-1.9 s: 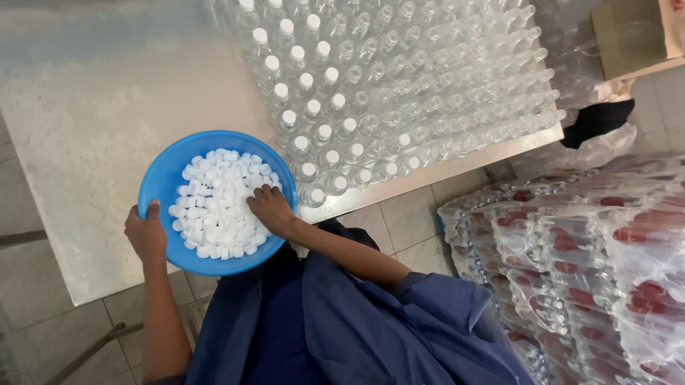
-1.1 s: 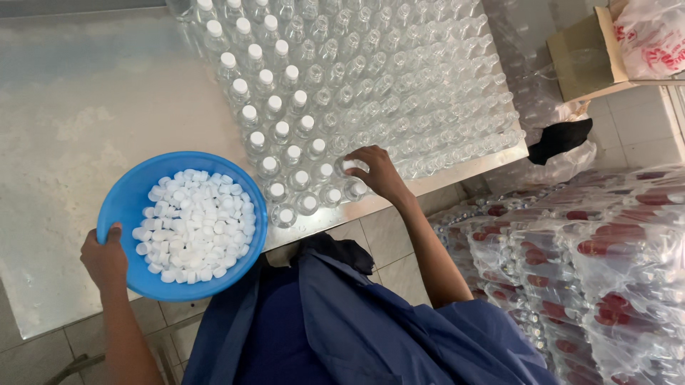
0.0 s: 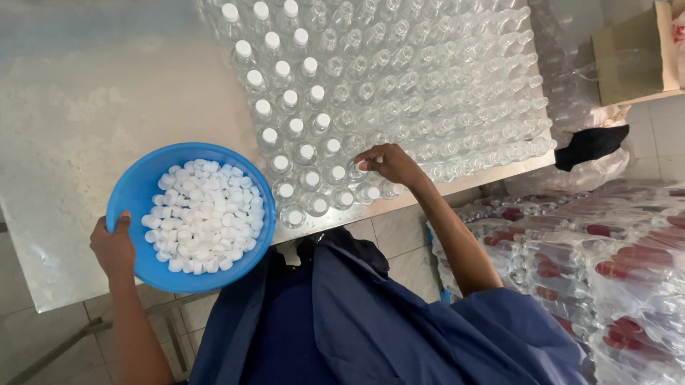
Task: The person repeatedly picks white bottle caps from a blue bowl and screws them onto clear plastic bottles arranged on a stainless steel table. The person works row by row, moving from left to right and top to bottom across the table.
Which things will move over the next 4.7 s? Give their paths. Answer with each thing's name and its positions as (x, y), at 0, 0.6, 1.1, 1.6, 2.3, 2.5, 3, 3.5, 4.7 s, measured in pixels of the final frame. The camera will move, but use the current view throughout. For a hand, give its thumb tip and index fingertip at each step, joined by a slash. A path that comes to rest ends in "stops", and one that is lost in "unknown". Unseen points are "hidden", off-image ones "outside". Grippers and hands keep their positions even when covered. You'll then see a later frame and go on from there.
right hand: (359, 165)/(354, 162) (237, 234)/(231, 225) (239, 252)/(222, 238) (375, 139)/(378, 126) (379, 136)/(370, 136) (383, 135)/(371, 136) (309, 172)/(303, 160) (225, 206)/(218, 205) (352, 144)/(344, 137)

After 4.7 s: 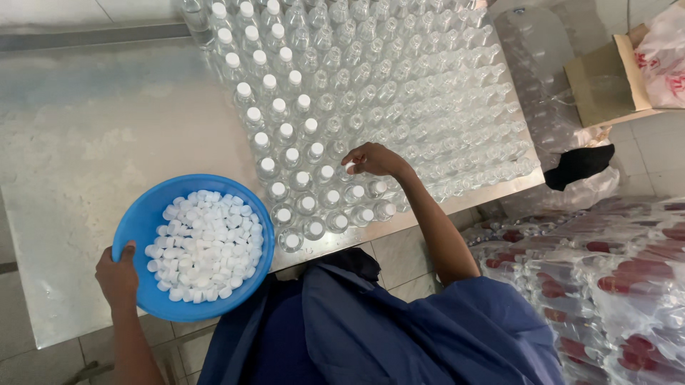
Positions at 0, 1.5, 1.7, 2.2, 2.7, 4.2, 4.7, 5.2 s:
white bottle cap: hidden (262, 244) (348, 161) (366, 145) stops
white bottle cap: hidden hidden hidden hidden hidden (286, 187) (341, 149) (340, 151)
left hand: (131, 241)/(133, 251) (134, 243)/(136, 257) (133, 243)/(136, 254) (132, 246)/(132, 256) (130, 248)/(130, 253) (132, 248)/(132, 267) (132, 248)/(134, 256) (130, 250)/(134, 264)
right hand: (349, 170)/(342, 165) (255, 253)/(253, 238) (337, 164)/(339, 153) (361, 149)/(357, 142) (360, 147)/(357, 144) (282, 196)/(280, 182) (334, 157)/(335, 146) (338, 151)/(334, 149)

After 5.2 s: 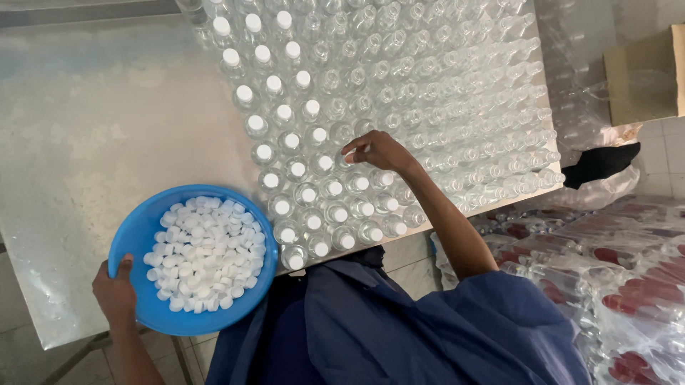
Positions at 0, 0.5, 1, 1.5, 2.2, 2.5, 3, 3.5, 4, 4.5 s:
blue plastic bowl of caps: (193, 260) (197, 252) (203, 252) (201, 252) (194, 259) (191, 261) (193, 260) (204, 250) stops
white bottle cap: hidden hidden hidden (221, 266) (371, 132) stops
left hand: (127, 254)/(132, 268) (131, 254)/(129, 254) (132, 254)/(136, 259) (135, 252)/(135, 259) (128, 255)/(131, 268) (127, 256)/(129, 262) (127, 257)/(130, 273) (133, 252)/(135, 254) stops
right hand: (348, 158)/(343, 154) (346, 155)/(342, 148) (236, 245)/(226, 240) (228, 260)/(223, 249) (365, 137)/(366, 124) (366, 129)/(364, 122) (370, 129)/(361, 126) (355, 130)/(356, 110) (199, 243)/(202, 226) (256, 248)/(244, 229)

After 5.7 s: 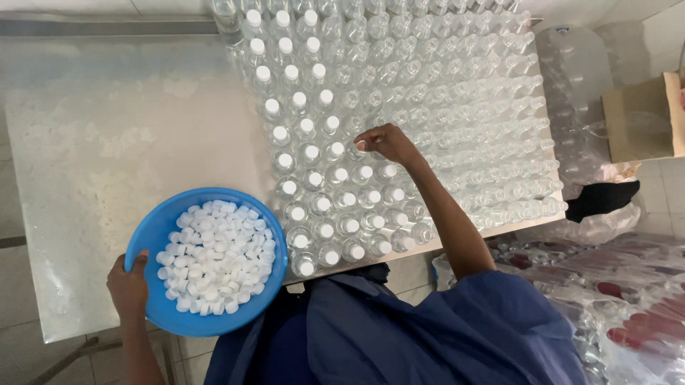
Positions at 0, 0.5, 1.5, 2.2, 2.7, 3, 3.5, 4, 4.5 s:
white bottle cap: hidden hidden (259, 245) (383, 123) stops
right hand: (360, 145)/(355, 142) (359, 148)/(357, 132) (257, 252)/(254, 237) (376, 124)/(377, 121) (379, 123)/(374, 119) (378, 122)/(375, 118) (227, 252)/(218, 248) (238, 259)/(231, 241) (326, 173)/(326, 152)

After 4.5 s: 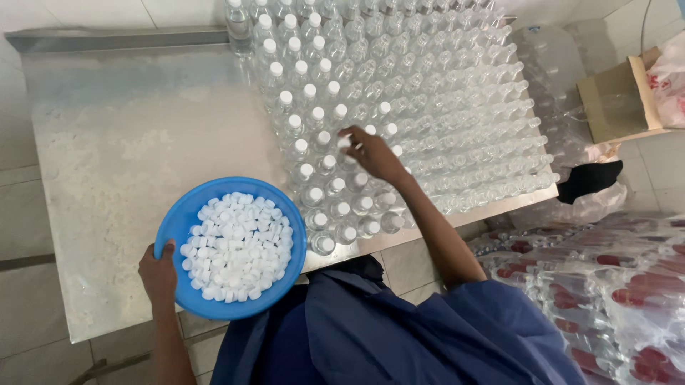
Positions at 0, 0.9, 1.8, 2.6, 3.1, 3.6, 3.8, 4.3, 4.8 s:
white bottle cap: (345, 142) (361, 114) stops
left hand: (170, 242)/(170, 245) (168, 243)/(170, 256) (169, 245)/(172, 260) (174, 245)/(173, 251) (171, 244)/(170, 250) (170, 243)/(173, 254) (169, 246)/(171, 254) (170, 248)/(171, 262) (170, 244)/(173, 251)
right hand: (342, 151)/(340, 133) (358, 106)/(352, 110) (358, 106)/(353, 108) (254, 234)/(247, 230) (252, 234)/(244, 228) (369, 101)/(371, 87) (373, 94)/(373, 88) (377, 88)/(371, 87) (374, 91)/(373, 78)

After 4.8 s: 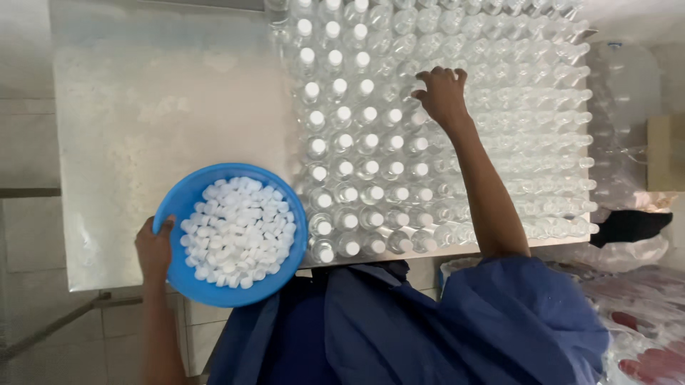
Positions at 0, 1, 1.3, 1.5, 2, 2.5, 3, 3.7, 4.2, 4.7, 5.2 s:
blue plastic bowl of caps: (230, 235) (233, 233) (234, 235) (231, 237) (228, 238) (230, 235) (233, 233) (233, 204) (227, 210) stops
white bottle cap: hidden (249, 214) (391, 100) (398, 87) stops
white bottle cap: hidden hidden hidden hidden hidden hidden hidden (286, 186) (416, 62) (414, 65) (420, 60)
left hand: (171, 218)/(174, 223) (176, 219)/(174, 221) (175, 218)/(174, 219) (172, 220)/(168, 220) (172, 219)/(172, 231) (172, 217)/(172, 231) (173, 218)/(173, 221) (173, 190)/(172, 196) (167, 194)/(168, 210) (166, 196)/(169, 208) (175, 217)/(167, 205)
right hand: (413, 93)/(416, 77) (247, 217)/(247, 205) (383, 103)/(390, 89) (386, 89)/(394, 81) (390, 86)/(385, 85) (396, 88)/(389, 88) (257, 221)/(249, 215) (282, 197)/(279, 170) (404, 67)/(411, 57) (408, 62)/(408, 64) (411, 61)/(419, 50)

